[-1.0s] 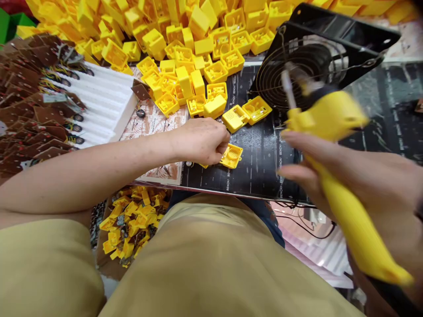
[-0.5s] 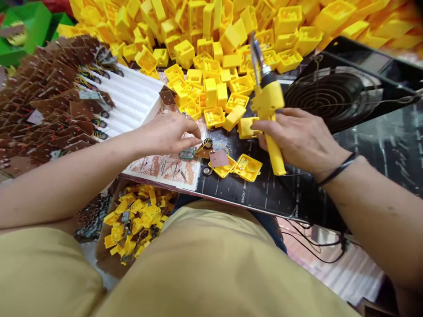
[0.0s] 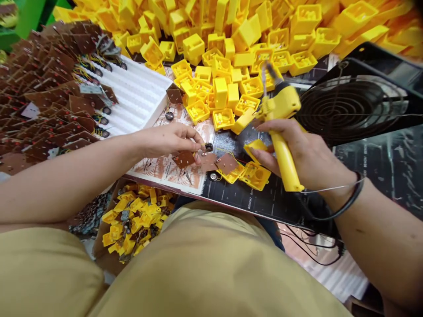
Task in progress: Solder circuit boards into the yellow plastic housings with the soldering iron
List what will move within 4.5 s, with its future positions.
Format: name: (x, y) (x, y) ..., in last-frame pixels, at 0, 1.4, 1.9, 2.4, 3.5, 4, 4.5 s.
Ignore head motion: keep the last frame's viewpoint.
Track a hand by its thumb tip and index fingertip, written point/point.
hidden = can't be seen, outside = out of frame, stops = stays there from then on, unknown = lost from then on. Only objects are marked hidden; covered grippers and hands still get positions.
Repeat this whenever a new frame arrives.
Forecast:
yellow soldering iron: (281, 119) (366, 160) (347, 204) (331, 243) hidden hidden (306, 133)
yellow plastic housing: (256, 151) (254, 146) (254, 146) (254, 146) (254, 146) (247, 154) (245, 155)
brown circuit board with wires: (185, 158) (185, 142) stops
left hand: (201, 147)/(203, 153) (242, 163)/(238, 163) (242, 169)/(238, 173) (241, 175)/(234, 179) (257, 156)/(247, 156) (231, 142)/(237, 150) (196, 142)/(197, 135)
right hand: (251, 151)/(256, 128) (300, 180)/(312, 174) unknown

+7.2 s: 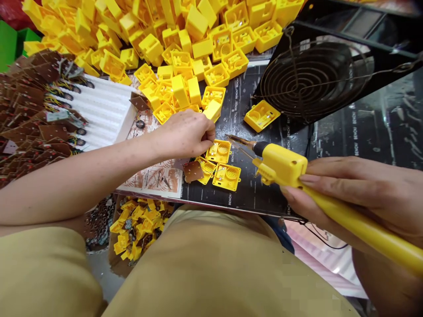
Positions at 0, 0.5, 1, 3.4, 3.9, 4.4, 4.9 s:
yellow soldering iron: hidden hidden hidden hidden hidden (244, 154) (276, 148)
yellow plastic housing: (227, 177) (227, 177) (227, 177) (190, 191) hidden hidden hidden
yellow plastic housing: (206, 170) (206, 170) (206, 170) (173, 197) hidden hidden hidden
yellow plastic housing: (219, 151) (219, 151) (219, 151) (180, 173) hidden hidden hidden
yellow plastic housing: (262, 116) (262, 116) (262, 116) (262, 116) (256, 138) (251, 160) (258, 166)
yellow plastic housing: (192, 117) (192, 117) (192, 117) (192, 117) (192, 121) (193, 127) (193, 134)
left hand: (204, 141)/(205, 144) (195, 140)/(202, 140) (207, 150)/(205, 152) (188, 202)/(198, 178) (133, 242)/(134, 231) (171, 158)/(174, 139) (210, 174)/(234, 155)

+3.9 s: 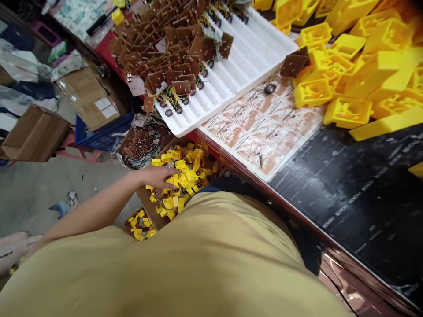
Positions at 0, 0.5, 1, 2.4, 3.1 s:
yellow plastic housing: (422, 181) (380, 198) (406, 212) (388, 207) outside
yellow plastic housing: hidden hidden (397, 163) (401, 181) (401, 181)
yellow plastic housing: (343, 110) (350, 116) (358, 125) (323, 161) (323, 161)
left hand: (178, 181)/(180, 173) (310, 134)/(326, 116) (338, 179)/(410, 181) (337, 115)/(348, 81) outside

